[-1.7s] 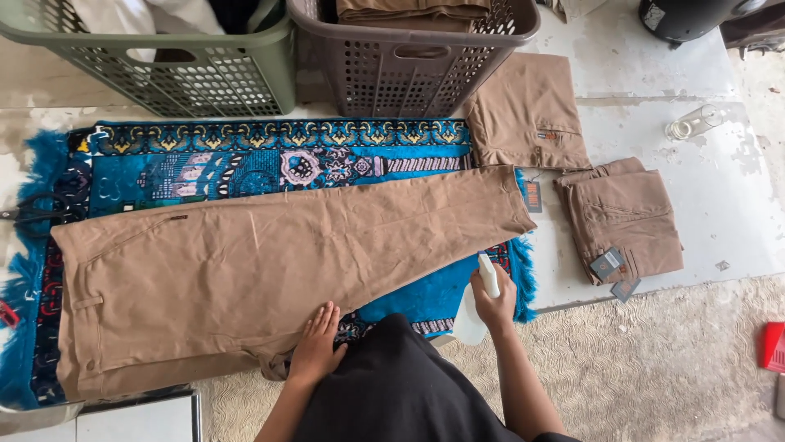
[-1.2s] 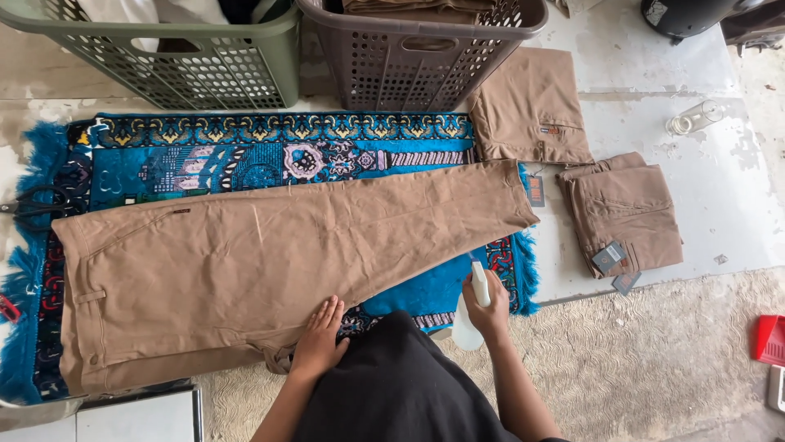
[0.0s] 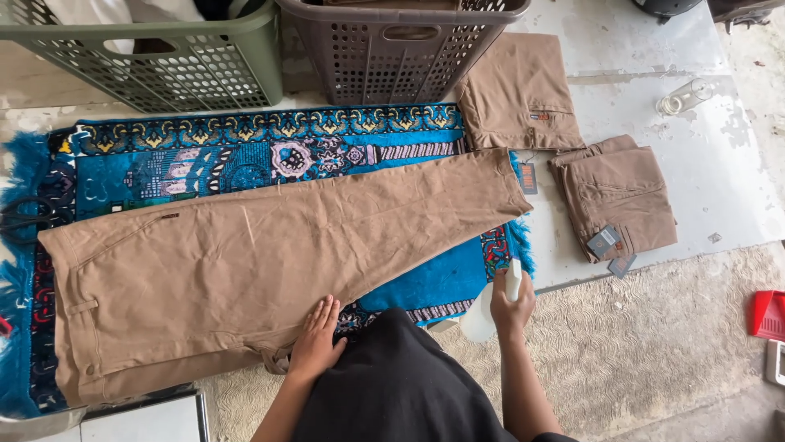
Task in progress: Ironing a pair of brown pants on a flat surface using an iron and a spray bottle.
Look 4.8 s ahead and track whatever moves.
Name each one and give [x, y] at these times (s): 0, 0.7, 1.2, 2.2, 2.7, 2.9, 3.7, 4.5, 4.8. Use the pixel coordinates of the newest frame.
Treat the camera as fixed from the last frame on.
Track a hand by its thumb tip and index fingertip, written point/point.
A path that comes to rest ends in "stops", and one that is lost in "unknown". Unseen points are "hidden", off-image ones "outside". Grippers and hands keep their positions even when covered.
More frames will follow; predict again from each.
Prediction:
white spray bottle: [488, 307] [480, 307] [456, 299] [468, 315] [451, 309] [440, 308] [426, 298] [462, 312] [446, 328]
right hand: [500, 272]/[502, 278] [480, 281]/[480, 282] [452, 273]/[452, 273] [467, 284]/[471, 296] [447, 283]/[445, 284] [435, 282]/[433, 286] [416, 278]/[416, 278] [447, 301]/[452, 300] [428, 319]/[433, 314]

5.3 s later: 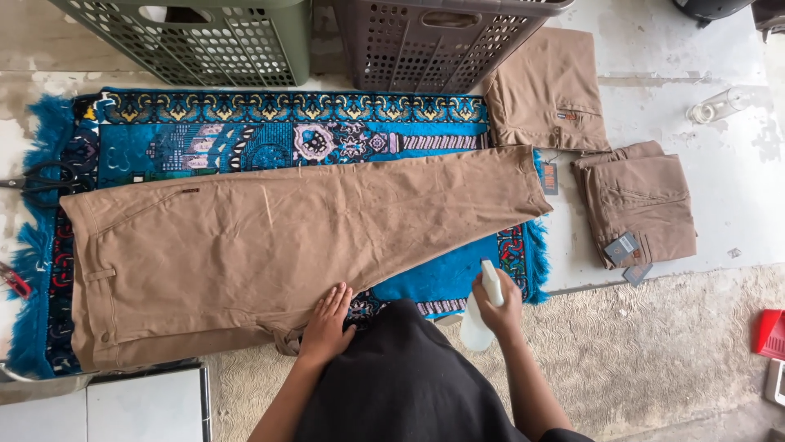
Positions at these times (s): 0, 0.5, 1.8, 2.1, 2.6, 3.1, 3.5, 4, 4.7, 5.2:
white spray bottle: [482, 307] [427, 298] [406, 331] [401, 322] [414, 333] [452, 299] [448, 300] [380, 296] [298, 281] [290, 260]
left hand: [354, 326]/[350, 287] [345, 329]/[341, 294] [308, 331]/[297, 323] [309, 331]/[297, 327] [304, 334]/[283, 303] [302, 342]/[279, 308] [315, 350]/[302, 311] [303, 340]/[302, 312] [216, 276]/[210, 242] [277, 225]/[281, 185]
right hand: [475, 285]/[477, 282] [419, 284]/[418, 280] [390, 309]/[397, 307] [387, 299]/[393, 296] [392, 307]/[398, 307] [449, 275]/[454, 272] [433, 280]/[440, 276] [364, 277]/[370, 278] [282, 254]/[295, 252] [281, 235]/[292, 234]

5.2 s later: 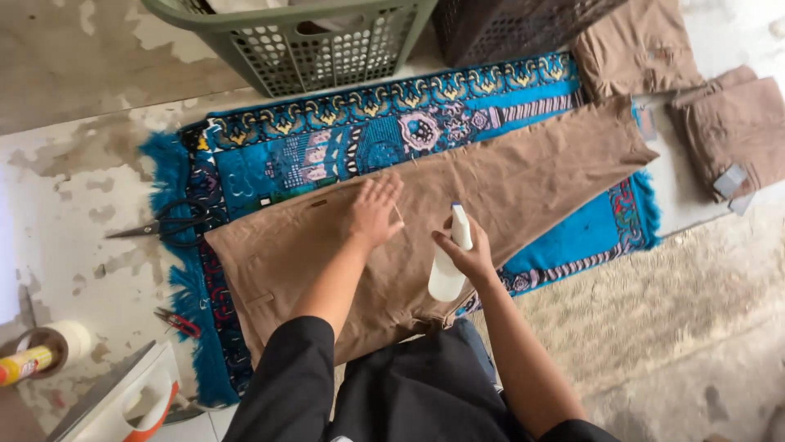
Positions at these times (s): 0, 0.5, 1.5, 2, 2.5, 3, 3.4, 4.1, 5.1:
white spray bottle: [451, 255] [467, 311] [517, 328] [493, 311] [461, 304] [392, 299] [337, 294] [310, 299] [298, 300]
left hand: [403, 222]/[398, 181] [377, 261]/[368, 221] [380, 346]/[357, 320] [342, 357]/[325, 338] [289, 350]/[287, 352] [278, 331]/[267, 339] [280, 328]/[266, 331] [254, 254]/[219, 223] [289, 344]/[280, 335]
right hand: [437, 233]/[445, 230] [449, 284]/[457, 284] [502, 310]/[504, 305] [478, 298]/[477, 289] [438, 277]/[445, 279] [364, 276]/[378, 272] [304, 272]/[319, 267] [279, 284]/[291, 270] [279, 303]/[281, 279]

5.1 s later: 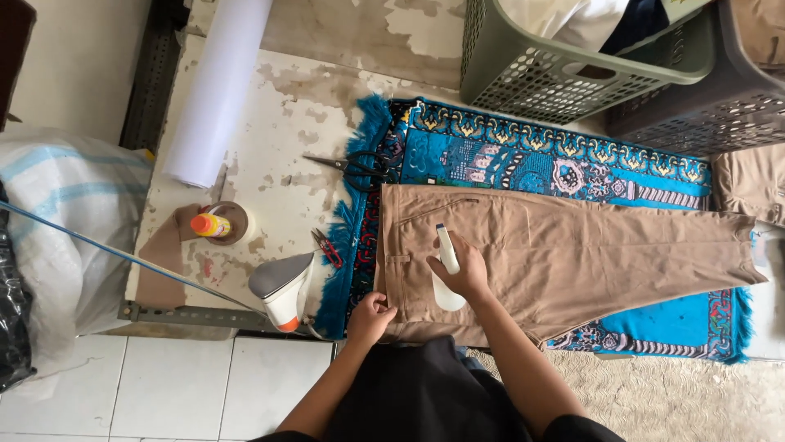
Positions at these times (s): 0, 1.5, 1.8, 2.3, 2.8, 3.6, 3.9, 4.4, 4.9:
white spray bottle: [446, 270] [482, 318] [510, 326] [533, 375] [519, 366] [326, 186] [322, 191] [311, 178] [311, 178]
white and orange iron: [283, 291] [283, 291] [283, 291] [283, 291] [281, 292] [291, 296] [290, 296] [361, 337] [651, 382]
left hand: [397, 310]/[385, 300] [396, 320]/[387, 313] [394, 318]/[385, 312] [335, 350]/[314, 344] [303, 319]/[277, 323] [307, 322]/[299, 324] [311, 322]/[298, 318] [391, 347]/[376, 382] [697, 433]/[661, 418]
right hand: [430, 267]/[438, 247] [464, 305]/[475, 293] [500, 308]/[506, 305] [521, 351]/[524, 342] [505, 347]/[509, 346] [302, 198]/[308, 162] [302, 210]/[311, 164] [477, 347]/[472, 329] [637, 433]/[636, 418]

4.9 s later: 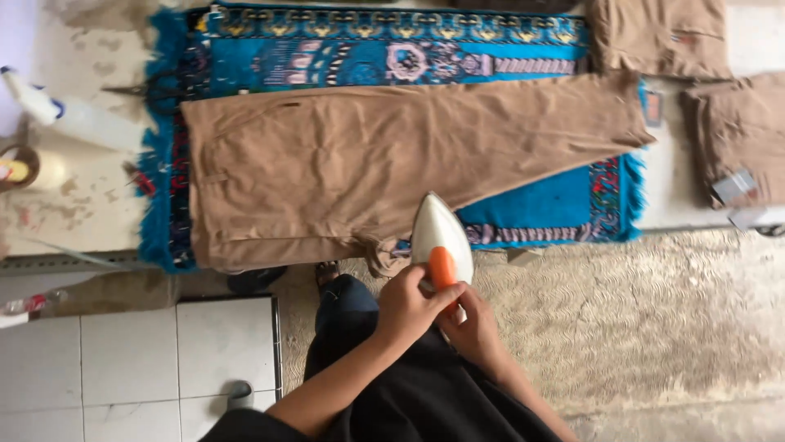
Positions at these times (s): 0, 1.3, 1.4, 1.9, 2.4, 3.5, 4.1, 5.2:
white and orange iron: [440, 252] [547, 148] [525, 142] [514, 144] [507, 130] [516, 133] [517, 111] [536, 121]
left hand: [460, 288]/[439, 284] [482, 207]/[484, 174] [491, 210]/[492, 176] [497, 182]/[490, 157] [491, 178]/[478, 152] [490, 195]/[484, 166] [495, 170]/[481, 138] [508, 198]/[506, 163]
right hand: [444, 309]/[443, 294] [560, 149]/[564, 153] [539, 139]/[543, 144] [522, 140]/[530, 150] [517, 126]/[526, 133] [523, 128]/[533, 136] [524, 111]/[536, 110] [543, 118]/[555, 115]

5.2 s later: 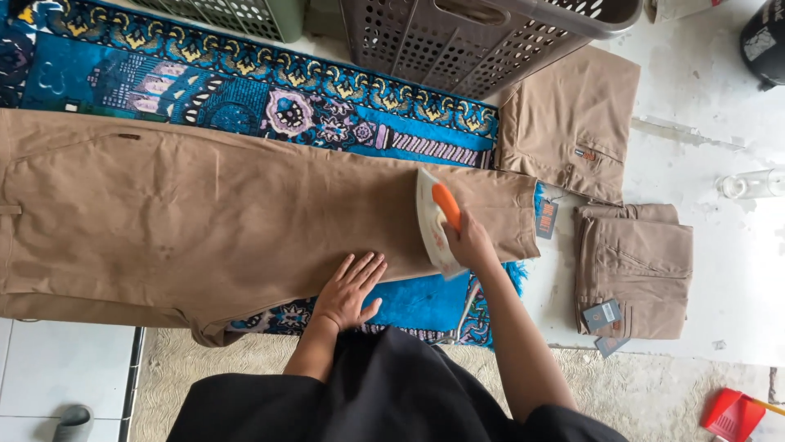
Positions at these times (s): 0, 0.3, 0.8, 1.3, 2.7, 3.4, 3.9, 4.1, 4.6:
white and orange iron: [439, 221] [454, 258] [460, 212] [477, 217] [516, 223] [525, 228] [457, 263] [512, 256] [463, 280]
right hand: [441, 225]/[457, 223] [456, 267]/[470, 261] [462, 216]/[478, 214] [479, 220]/[495, 222] [516, 218]/[532, 227] [527, 219]/[544, 232] [462, 268]/[476, 271] [515, 252]/[531, 262] [466, 286]/[483, 290]

